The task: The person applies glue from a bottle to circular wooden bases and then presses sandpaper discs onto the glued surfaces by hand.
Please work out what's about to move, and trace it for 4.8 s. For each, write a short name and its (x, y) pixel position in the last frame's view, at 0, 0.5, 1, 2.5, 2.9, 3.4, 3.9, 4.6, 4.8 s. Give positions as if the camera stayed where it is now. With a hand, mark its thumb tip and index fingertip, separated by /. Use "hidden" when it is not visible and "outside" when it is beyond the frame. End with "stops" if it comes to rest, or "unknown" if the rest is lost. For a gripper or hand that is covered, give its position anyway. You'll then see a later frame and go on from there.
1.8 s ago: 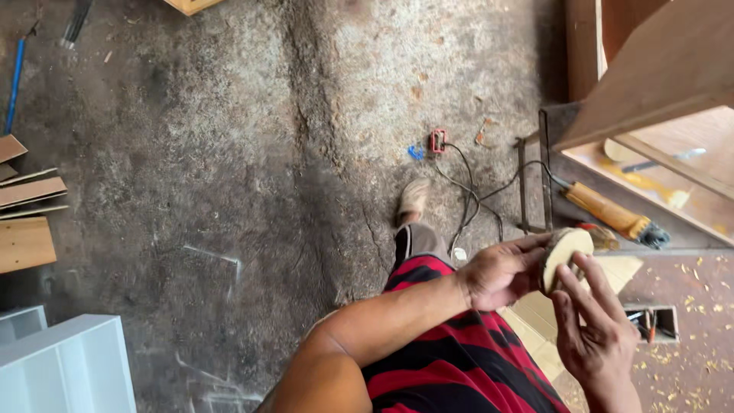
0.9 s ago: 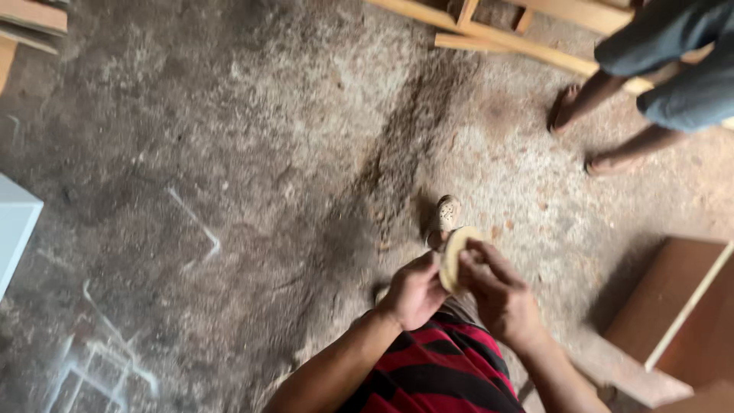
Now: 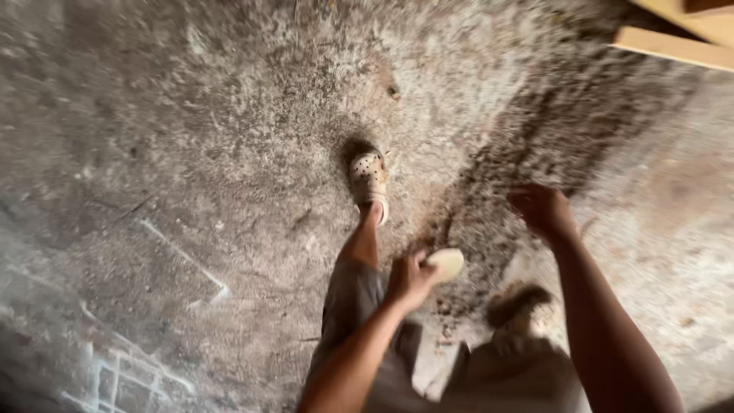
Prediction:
cardboard disc with orange Gulf logo: (443, 265) hidden hidden outside outside outside outside outside outside
small dark cap-like piece: (393, 91) (406, 64) hidden outside outside hidden hidden hidden hidden
left hand: (445, 287)/(437, 272) (407, 256)/(411, 266) (415, 203)/(418, 193) outside outside outside outside outside outside
right hand: (514, 200)/(515, 195) (408, 69)/(408, 50) (542, 312)/(545, 316) outside outside outside outside outside outside

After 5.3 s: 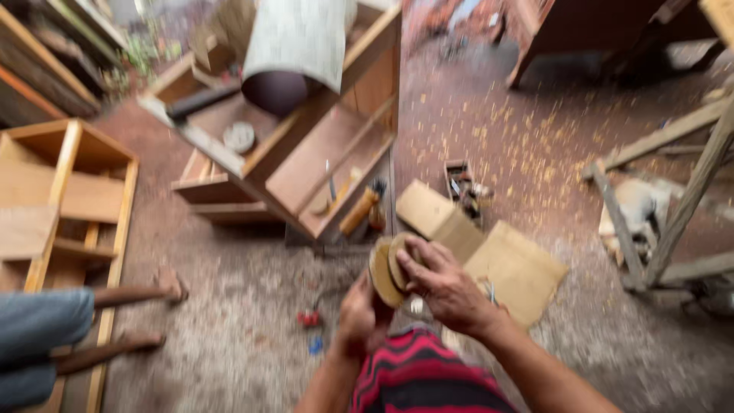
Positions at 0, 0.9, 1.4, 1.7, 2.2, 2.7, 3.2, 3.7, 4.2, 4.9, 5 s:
plain cardboard disc with glued yellow face: (383, 275) (389, 285) (379, 270) (382, 271) (404, 265) (433, 281) (437, 281) (399, 283) (390, 276) (417, 274) (421, 273)
cardboard disc with orange Gulf logo: (401, 262) (396, 258) (396, 279) (400, 270) (412, 265) (432, 259) (427, 257) (412, 267) (403, 267) (449, 281) (456, 281)
left hand: (372, 275)/(391, 254) (369, 282)/(392, 264) (371, 279)/(382, 253) (372, 275)/(386, 253) (404, 284)/(400, 248) (440, 305)/(458, 277) (439, 309)/(460, 280) (388, 267)/(411, 251) (374, 272)/(388, 248) (427, 303)/(440, 272) (433, 312)/(445, 279)
right hand: (412, 292)/(399, 262) (409, 300)/(388, 271) (404, 295)/(391, 265) (402, 288)/(394, 254) (420, 275)/(404, 257) (457, 267)/(429, 255) (457, 266)/(428, 256) (426, 283)/(412, 249) (408, 281)/(401, 245) (471, 268)/(439, 260) (479, 270)/(444, 263)

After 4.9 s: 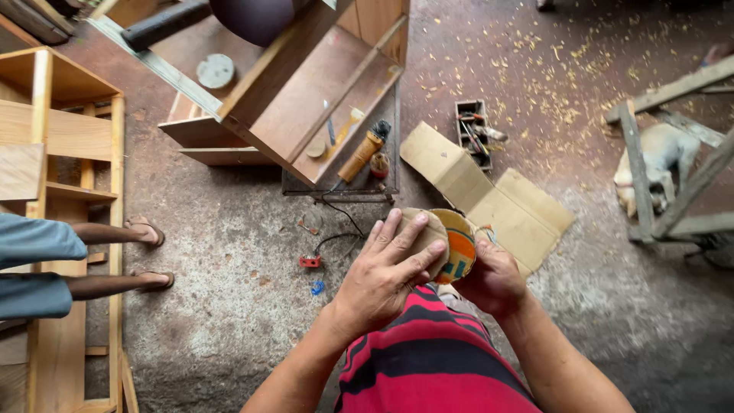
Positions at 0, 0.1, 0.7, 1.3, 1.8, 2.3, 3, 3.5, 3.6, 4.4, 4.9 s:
plain cardboard disc with glued yellow face: (417, 242) (422, 242) (427, 271) (370, 272) (370, 280) (401, 281) (397, 275) (393, 262) (390, 258) (367, 270) (359, 272)
cardboard disc with orange Gulf logo: (452, 245) (460, 246) (474, 262) (517, 296) (521, 372) (448, 276) (432, 251) (426, 272) (440, 260) (481, 302) (534, 362)
left hand: (428, 272)/(443, 240) (434, 283)/(448, 249) (440, 325)/(453, 276) (380, 318)/(371, 251) (311, 280)/(376, 250) (359, 288)/(399, 242) (362, 270)/(404, 245) (356, 259)/(393, 225) (352, 261)/(389, 224) (326, 297)/(364, 226) (335, 293)/(343, 225)
right hand: (477, 232)/(441, 224) (485, 234)/(447, 226) (500, 303)/(468, 214) (593, 326)/(492, 238) (602, 348)/(482, 287) (441, 329)/(442, 242) (425, 302)/(412, 234) (432, 311)/(408, 248) (436, 308)/(416, 243) (553, 297)/(454, 280) (650, 377)/(486, 334)

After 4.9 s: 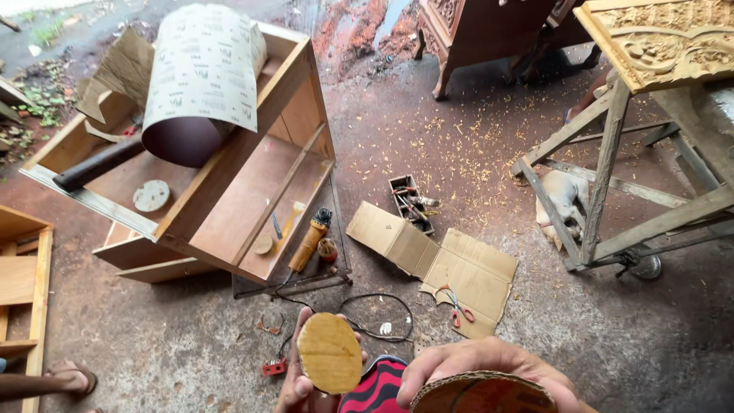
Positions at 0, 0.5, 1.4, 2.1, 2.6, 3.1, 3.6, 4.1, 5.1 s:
cardboard disc with orange Gulf logo: (484, 398) outside outside outside outside outside outside outside outside
left hand: (307, 380)/(309, 309) (291, 383)/(298, 324) (290, 360)/(306, 317) (281, 366)/(317, 315) (285, 374)/(318, 318) (283, 371)/(317, 317) (287, 378)/(321, 321) (270, 375)/(315, 320) (317, 322)/(350, 323)
right hand: (571, 386)/(441, 382) (565, 410)/(434, 396) outside outside outside outside outside outside outside

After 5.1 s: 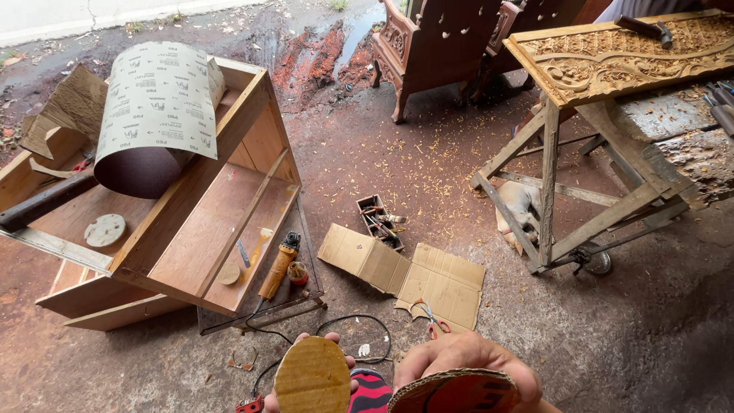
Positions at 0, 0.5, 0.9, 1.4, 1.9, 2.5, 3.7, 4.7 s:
plain cardboard disc with glued yellow face: (313, 376) (313, 380) (309, 379) (309, 379) (309, 382) (298, 388) (291, 383) (283, 385)
cardboard disc with orange Gulf logo: (453, 395) (453, 394) (452, 394) (452, 394) (452, 395) (446, 397) (447, 401) (433, 368)
left hand: (300, 339)/(332, 337) (302, 341)/(332, 342) (256, 398)/(303, 336) (259, 395)/(306, 335) (256, 400)/(305, 338) (278, 350)/(311, 344) (242, 404)/(270, 347) (229, 397)/(281, 338)
right hand: (513, 377)/(438, 388) (503, 374)/(430, 383) (513, 374)/(432, 389) (509, 381)/(433, 391) (501, 377)/(434, 393) (505, 382)/(428, 389) (532, 393)/(428, 388) (499, 357)/(423, 331)

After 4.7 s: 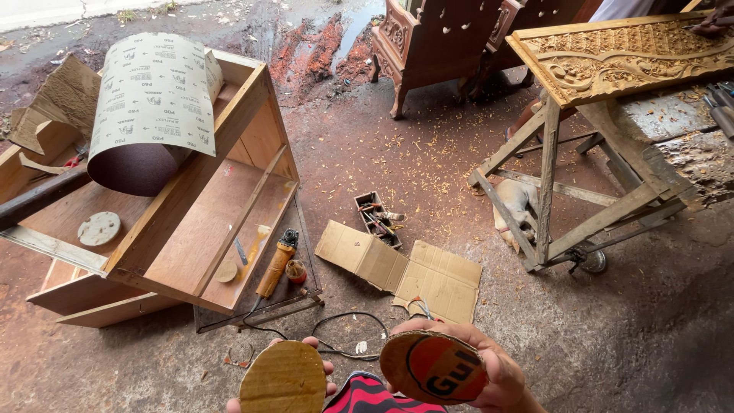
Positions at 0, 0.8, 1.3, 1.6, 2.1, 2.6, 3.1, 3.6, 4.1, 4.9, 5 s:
plain cardboard disc with glued yellow face: (283, 381) (293, 374) (297, 372) (295, 372) (291, 369) (295, 369) (322, 382) (440, 411) outside outside (445, 411)
cardboard disc with orange Gulf logo: (435, 367) (445, 368) (451, 362) (455, 360) (459, 358) (451, 350) (473, 336) (483, 323) (482, 327) stops
left hand: (229, 393)/(281, 334) (240, 384)/(295, 330) (247, 384)/(301, 331) (239, 381)/(295, 327) (287, 338)/(332, 338) (250, 384)/(306, 330) (263, 394)/(367, 346) outside/(449, 378) outside/(458, 382) (370, 408)/(450, 388) (370, 408)/(450, 388)
right hand: (502, 357)/(424, 330) (515, 360)/(419, 338) (521, 354)/(433, 325) (525, 350)/(458, 320) (528, 352)/(467, 324) (513, 347)/(459, 320) (538, 340)/(481, 311) (544, 325)/(489, 307) (541, 329)/(476, 312) (537, 329)/(461, 310) (537, 329)/(459, 309)

